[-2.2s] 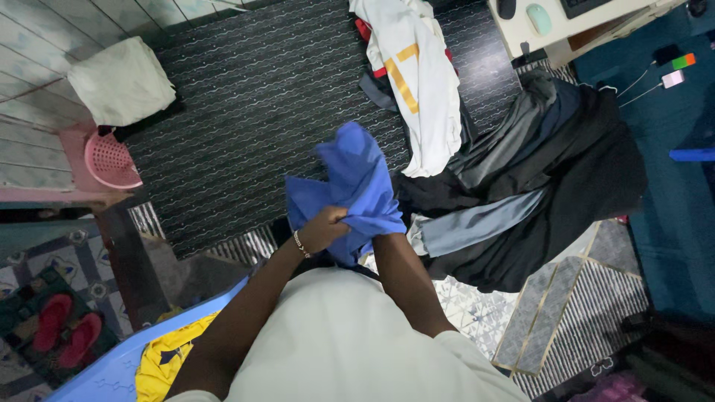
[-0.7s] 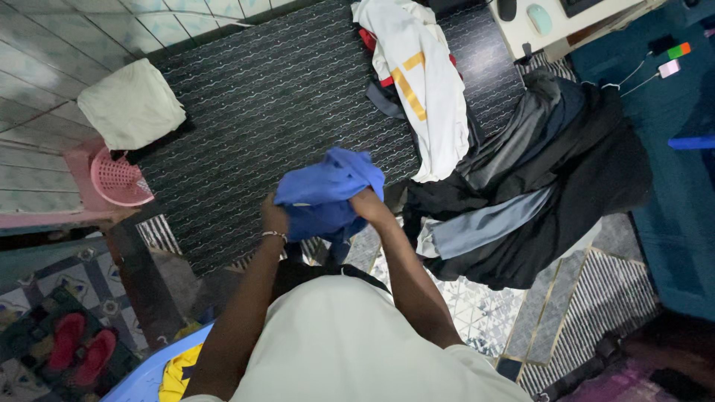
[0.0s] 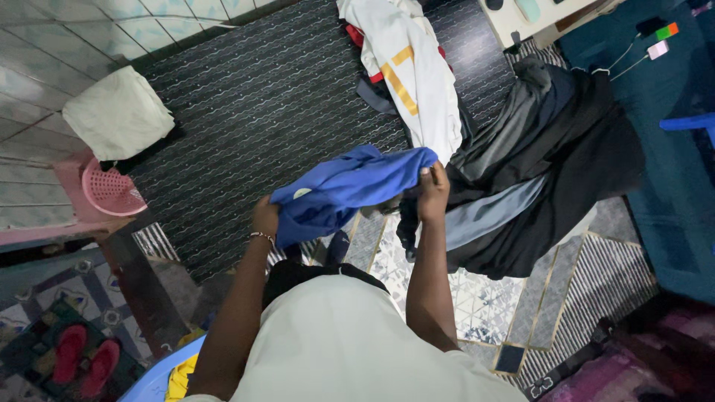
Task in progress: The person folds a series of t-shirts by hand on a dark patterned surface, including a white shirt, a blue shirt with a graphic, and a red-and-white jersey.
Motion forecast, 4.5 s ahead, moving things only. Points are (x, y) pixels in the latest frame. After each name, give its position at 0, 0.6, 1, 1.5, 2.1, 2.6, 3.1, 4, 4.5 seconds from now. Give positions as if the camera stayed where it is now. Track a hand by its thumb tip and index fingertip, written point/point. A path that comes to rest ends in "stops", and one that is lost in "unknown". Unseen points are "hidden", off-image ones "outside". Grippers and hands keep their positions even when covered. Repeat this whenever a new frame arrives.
blue t-shirt with HI graphic: (341, 188) (342, 197) (347, 194) (355, 209) (360, 217) (363, 219) (327, 219) (345, 202) (358, 225)
left hand: (277, 205)/(282, 198) (249, 197)/(253, 201) (329, 197)/(332, 192) (390, 248)/(384, 247) (371, 234)/(369, 232) (347, 238)/(344, 237) (269, 192)/(272, 197) (276, 206)/(279, 203) (337, 214)/(336, 186)
right hand: (428, 169)/(425, 160) (467, 171)/(466, 174) (365, 222)/(361, 220) (336, 209)/(334, 199) (335, 213)/(334, 195) (345, 206)/(347, 191) (344, 218)/(337, 210) (423, 166)/(436, 147) (373, 210)/(359, 183)

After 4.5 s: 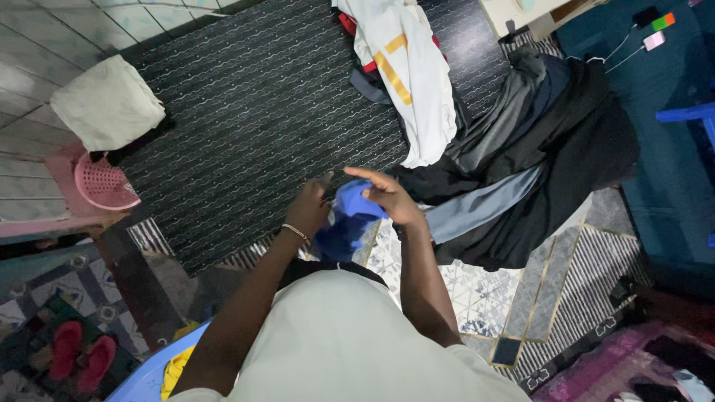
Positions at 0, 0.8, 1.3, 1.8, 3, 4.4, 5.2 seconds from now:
blue t-shirt with HI graphic: (350, 214) (362, 189) (349, 189) (348, 200) (342, 210) (337, 251) (272, 168)
left hand: (328, 204)/(327, 177) (335, 181)/(337, 190) (338, 200)/(358, 177) (328, 198)/(336, 177) (278, 236)/(279, 231) (273, 307)/(265, 301) (256, 200)/(232, 176)
right hand: (363, 199)/(348, 172) (420, 163)/(417, 149) (364, 191)/(358, 169) (357, 191)/(369, 185) (406, 178)/(401, 168) (410, 189)/(420, 193) (329, 160)/(335, 137)

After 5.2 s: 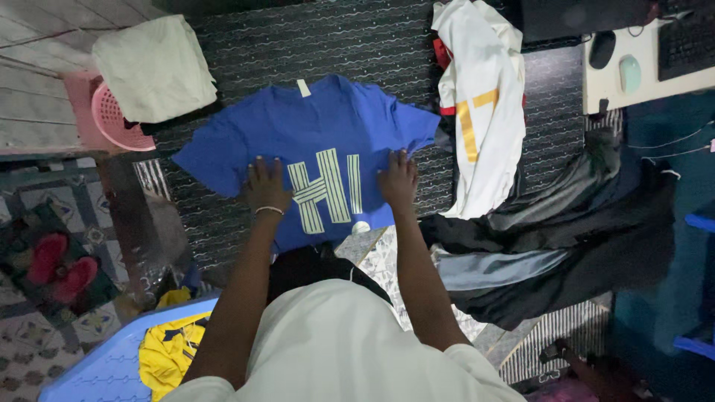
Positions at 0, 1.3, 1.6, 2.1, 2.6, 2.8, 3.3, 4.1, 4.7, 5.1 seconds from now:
blue t-shirt with HI graphic: (318, 162) (322, 134) (322, 134) (324, 145) (337, 153) (342, 161) (325, 160) (326, 139) (321, 140) (309, 141)
left hand: (292, 191)/(276, 158) (242, 160)/(225, 141) (251, 175)/(244, 182) (266, 221)/(253, 215) (269, 226)/(266, 234) (270, 232)/(265, 238) (243, 210)/(240, 203) (227, 128)/(227, 125) (212, 143)/(210, 138) (191, 151)/(183, 150)
right hand: (377, 173)/(392, 152) (382, 108)/(395, 77) (392, 173)/(407, 159) (410, 215)/(419, 216) (432, 223)/(437, 225) (447, 227)/(453, 228) (364, 233)/(367, 226) (268, 241)/(272, 240) (272, 249)/(277, 246) (286, 241)/(285, 237)

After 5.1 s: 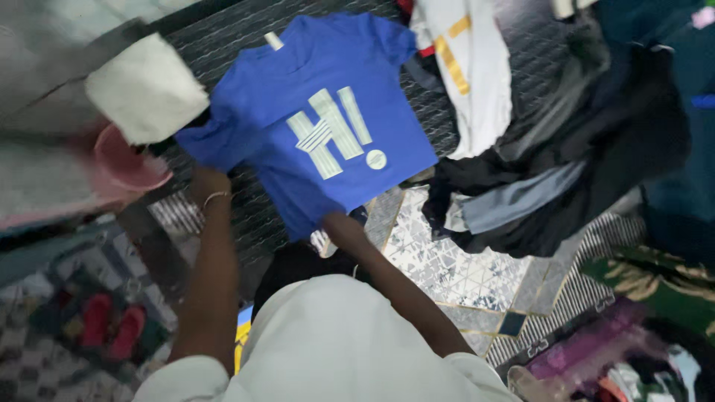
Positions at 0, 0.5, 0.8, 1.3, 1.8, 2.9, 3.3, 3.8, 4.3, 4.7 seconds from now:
blue t-shirt with HI graphic: (322, 125) (321, 130) (325, 134) (314, 143) (315, 127) (316, 126) (320, 122) (321, 119) (321, 123) (312, 127)
left hand: (217, 164)/(208, 166) (190, 143)/(190, 150) (183, 154)/(180, 161) (178, 183)/(165, 180) (299, 145)/(283, 126) (318, 149)/(287, 125) (317, 148)/(284, 121) (318, 144)/(283, 118) (319, 145)/(287, 119) (296, 148)/(278, 129)
right hand: (326, 227)/(324, 223) (327, 233)/(328, 223) (350, 213)/(352, 195) (387, 125)/(387, 115) (397, 42)/(401, 47) (403, 35)/(409, 16) (405, 45)/(406, 21) (392, 67)/(387, 51) (369, 57)/(377, 24) (361, 60)/(366, 25)

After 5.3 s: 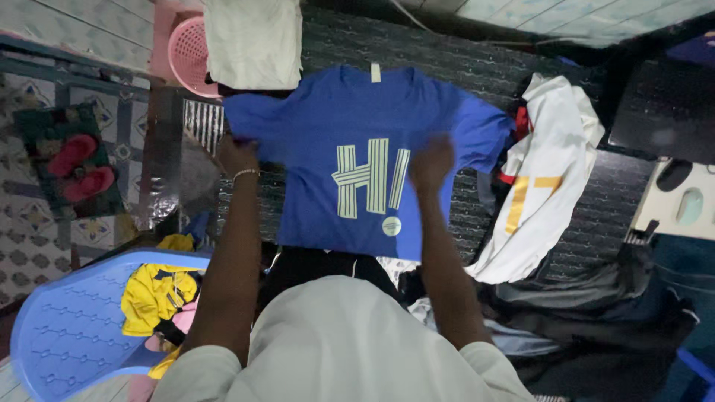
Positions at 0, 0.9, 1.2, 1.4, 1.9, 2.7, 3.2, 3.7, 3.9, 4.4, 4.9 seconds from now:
blue t-shirt with HI graphic: (366, 162) (377, 165) (380, 165) (385, 168) (388, 166) (389, 168) (390, 166) (393, 159) (384, 157) (393, 170) (390, 179)
left hand: (257, 144)/(238, 142) (332, 174)/(333, 151) (330, 150)/(337, 129) (338, 151)/(325, 112) (336, 148)/(325, 109) (341, 149)/(326, 113) (342, 147)/(328, 111) (357, 129)/(346, 106) (425, 119)/(431, 110) (464, 107)/(465, 106) (417, 101)/(420, 98)
right hand: (423, 150)/(431, 140) (296, 242)/(292, 230) (326, 244)/(322, 230) (358, 238)/(355, 229) (506, 168)/(511, 167) (507, 145)/(509, 138) (435, 165)/(439, 147) (456, 252)/(458, 250) (455, 265)/(463, 259) (443, 277)/(448, 274) (418, 298)/(422, 290)

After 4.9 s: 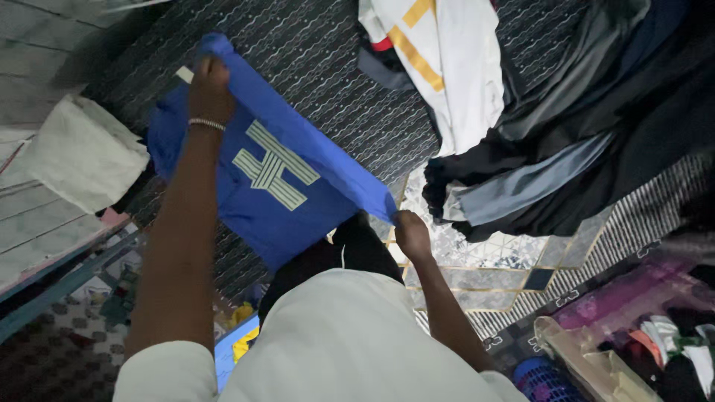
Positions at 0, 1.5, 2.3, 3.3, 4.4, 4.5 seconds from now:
blue t-shirt with HI graphic: (274, 162) (246, 176) (260, 126) (262, 127) (270, 101) (272, 99)
left hand: (225, 77)/(223, 72) (227, 148)/(218, 118) (214, 84)/(195, 45) (158, 132)/(163, 138) (251, 88)/(222, 53) (255, 92)/(221, 52)
right hand: (398, 224)/(394, 216) (332, 222)/(348, 201) (340, 140)/(356, 113) (316, 245)/(315, 239) (389, 166)/(388, 171) (402, 161)/(396, 169)

